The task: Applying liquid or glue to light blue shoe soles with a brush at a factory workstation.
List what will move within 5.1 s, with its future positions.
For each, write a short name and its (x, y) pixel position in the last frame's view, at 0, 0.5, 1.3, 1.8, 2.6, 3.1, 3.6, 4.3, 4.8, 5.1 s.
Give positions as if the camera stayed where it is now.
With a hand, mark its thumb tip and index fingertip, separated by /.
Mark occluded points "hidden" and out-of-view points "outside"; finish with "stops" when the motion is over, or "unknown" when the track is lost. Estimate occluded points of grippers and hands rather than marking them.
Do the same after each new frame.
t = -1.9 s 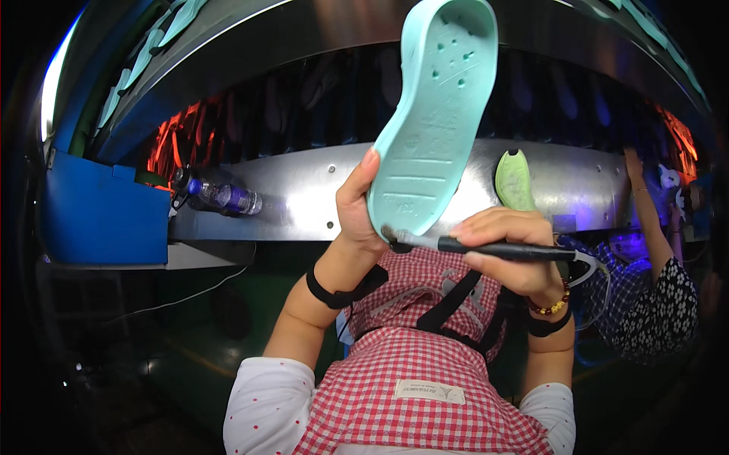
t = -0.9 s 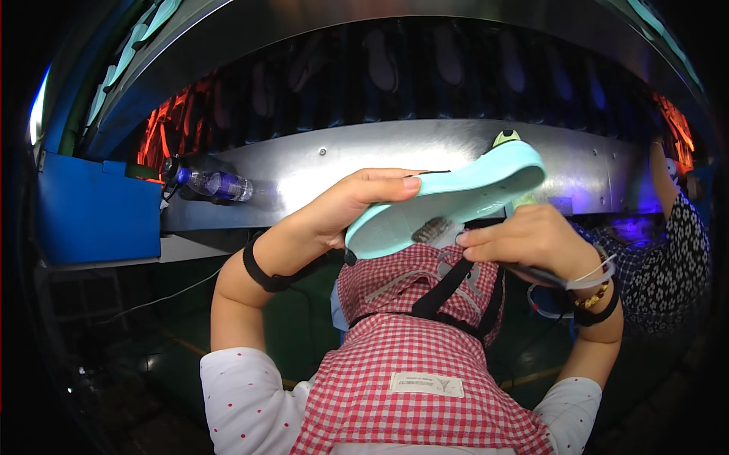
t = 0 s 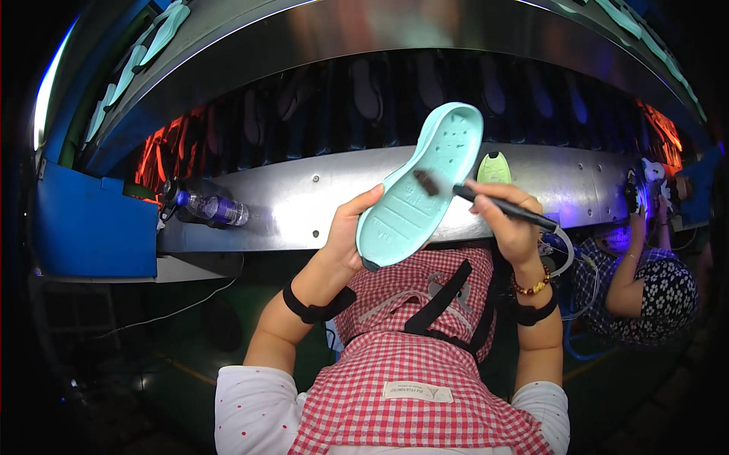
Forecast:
black-handled glue brush: (484, 200) (412, 294) (549, 228) (595, 227) (470, 189) (431, 214) (452, 244) (465, 226) (433, 253) (432, 268)
light blue shoe sole: (420, 188) (405, 168) (198, 2) (198, 2) (198, 2) (198, 2) (198, 2) (198, 2) (198, 2) hidden
light blue shoe sole: hidden outside outside outside (413, 217) (396, 192) (400, 207) (340, 166) (407, 150) (441, 186)
left hand: (382, 188)/(414, 185) (293, 198)/(334, 182) outside outside (357, 183)/(434, 186) (349, 170)/(402, 158) (352, 170)/(416, 158) (273, 172)/(353, 126) (337, 187)/(395, 168) (373, 180)/(410, 175)
right hand: (480, 202)/(472, 186) (418, 314)/(406, 282) (550, 233)/(549, 212) (594, 228)/(593, 215) (468, 188)/(464, 179) (424, 219)/(421, 201) (443, 252)/(434, 231) (457, 238)/(452, 215) (434, 263)/(428, 244) (429, 283)/(419, 264)

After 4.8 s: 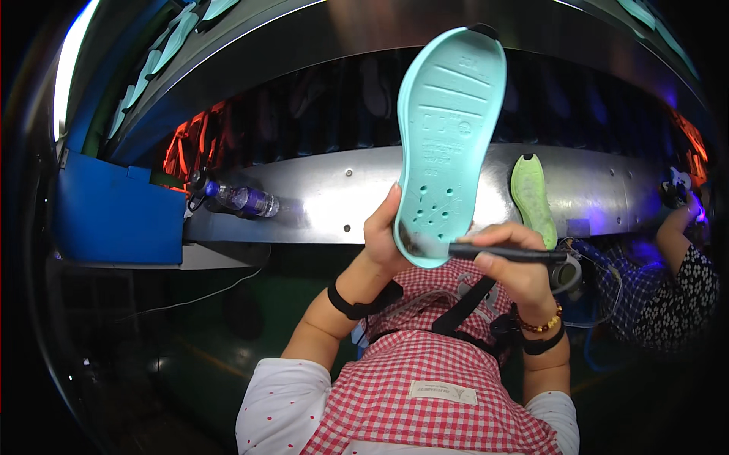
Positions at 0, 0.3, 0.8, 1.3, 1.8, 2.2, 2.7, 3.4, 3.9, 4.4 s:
black-handled glue brush: (478, 251) (476, 266) (505, 251) (508, 277) (466, 284) (468, 271) (479, 265) (461, 253) (474, 268) (496, 257)
light blue shoe sole: (447, 146) (479, 183) (465, 221) (420, 210) (404, 205) (397, 196) (382, 175) (417, 139) (433, 133) (474, 210)
left hand: (385, 181)/(441, 164) (420, 175)/(455, 172) (437, 199)/(457, 204) (334, 157)/(396, 172) (347, 185)/(406, 166) (332, 182)/(393, 152) (321, 167)/(377, 135) (360, 173)/(420, 149) (373, 153)/(429, 138) (450, 187)/(469, 197)
right hand: (478, 261)/(473, 242) (471, 281)/(464, 261) (506, 265)/(498, 251) (507, 290)/(503, 272) (461, 284)/(459, 275) (460, 280)/(452, 263) (477, 278)/(470, 262) (463, 258)/(457, 238) (472, 281)/(465, 266) (500, 263)/(487, 257)

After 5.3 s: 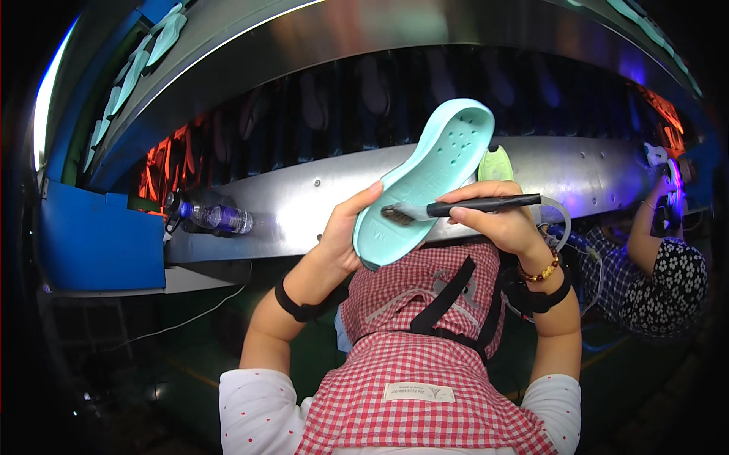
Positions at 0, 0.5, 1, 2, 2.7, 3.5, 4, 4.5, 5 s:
black-handled glue brush: (458, 208) (454, 192) (464, 262) (529, 249) (478, 213) (443, 268) (436, 251) (455, 245) (429, 263)
light blue shoe sole: (424, 184) (407, 197) (189, 5) (195, 8) stops
light blue shoe sole: hidden outside outside outside (415, 218) (384, 215) (386, 214) (324, 181) (370, 153)
left hand: (380, 183)/(411, 178) (364, 204)/(397, 195) (106, 87)/(149, 26) outside (361, 195)/(430, 191) (334, 188)/(394, 180) (323, 192)/(398, 173) (251, 201)/(335, 143) (317, 200)/(379, 174)
right hand: (455, 214)/(445, 198) (452, 194)/(451, 176) (476, 272)/(463, 245) (532, 250)/(527, 230) (474, 217)/(471, 199) (435, 280)/(429, 267) (432, 266)/(424, 246) (451, 265)/(445, 245) (436, 266)/(425, 246)

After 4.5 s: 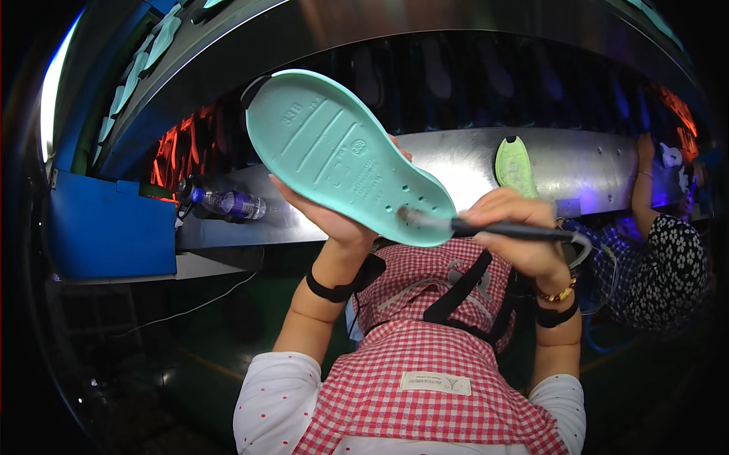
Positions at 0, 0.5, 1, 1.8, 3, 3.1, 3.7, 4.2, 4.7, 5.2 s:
black-handled glue brush: (481, 229) (455, 246) (478, 251) (498, 261) (470, 239) (467, 233) (437, 259) (447, 285) (472, 258) (489, 240)
light blue shoe sole: (347, 159) (393, 136) (458, 194) (399, 196) (358, 171) (358, 166) (398, 129) (409, 131) (454, 206) (446, 197)
left hand: (270, 182)/(359, 122) (339, 183)/(401, 158) (401, 192)/(437, 195) (310, 158)/(365, 169) (290, 155)/(350, 125) (289, 152)/(349, 122) (339, 162)/(391, 138) (344, 145)/(404, 127) (428, 184)/(452, 186) (419, 178)/(444, 179)
right hand: (477, 249)/(471, 228) (462, 249)/(451, 228) (476, 275)/(466, 263) (495, 274)/(488, 256) (466, 258)/(455, 239) (470, 244)/(461, 225) (435, 272)/(425, 253) (443, 298)/(433, 286) (475, 259)/(460, 258) (485, 254)/(471, 235)

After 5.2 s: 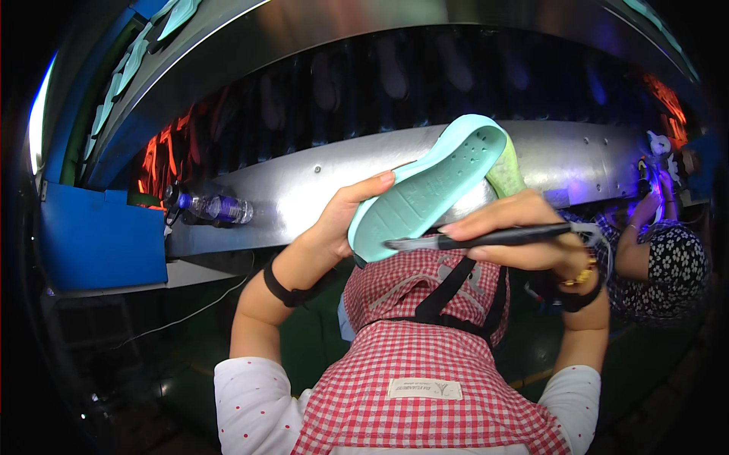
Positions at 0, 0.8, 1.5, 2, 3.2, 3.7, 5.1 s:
black-handled glue brush: (476, 239) (535, 220) (564, 227) (610, 211) (455, 246) (450, 254) (437, 276)
light blue shoe sole: (428, 190) outside outside outside hidden hidden hidden
light blue shoe sole: hidden hidden hidden outside (377, 201) (373, 194) (433, 184)
left hand: (394, 170)/(424, 170) outside unknown
right hand: (473, 255)/(456, 234) (551, 233)/(532, 199) (573, 233)/(562, 210) (614, 226)/(615, 199) (439, 263)/(430, 241) (438, 275)/(426, 254) (435, 294)/(419, 277)

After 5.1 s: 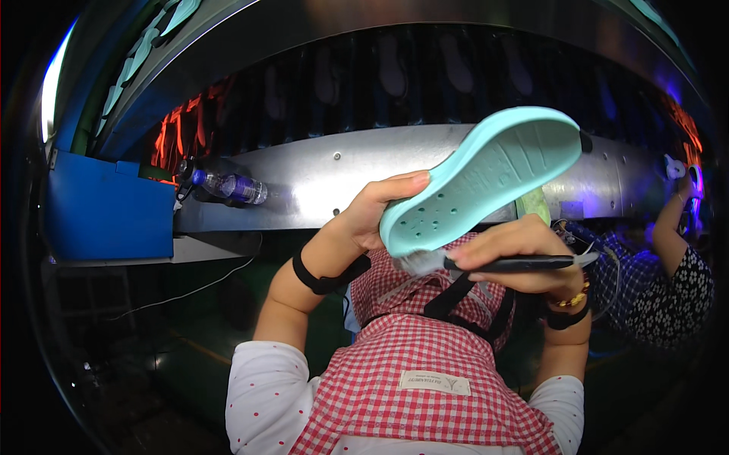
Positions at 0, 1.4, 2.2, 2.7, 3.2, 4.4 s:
black-handled glue brush: (481, 264) (476, 216) (491, 259) (468, 242) (494, 231) (539, 229)
light blue shoe sole: (481, 180) (423, 189) (386, 148) (409, 109) (444, 100) (480, 180)
left hand: (412, 172)/(453, 171) (363, 147)/(437, 140) (311, 132)/(394, 95) (349, 143)/(417, 117) (370, 130)/(429, 112) (450, 166)/(465, 171)
right hand: (476, 280)/(465, 263) (469, 222)/(469, 202) (487, 269)/(477, 247) (471, 249)/(466, 226) (494, 245)/(484, 224) (536, 242)/(523, 224)

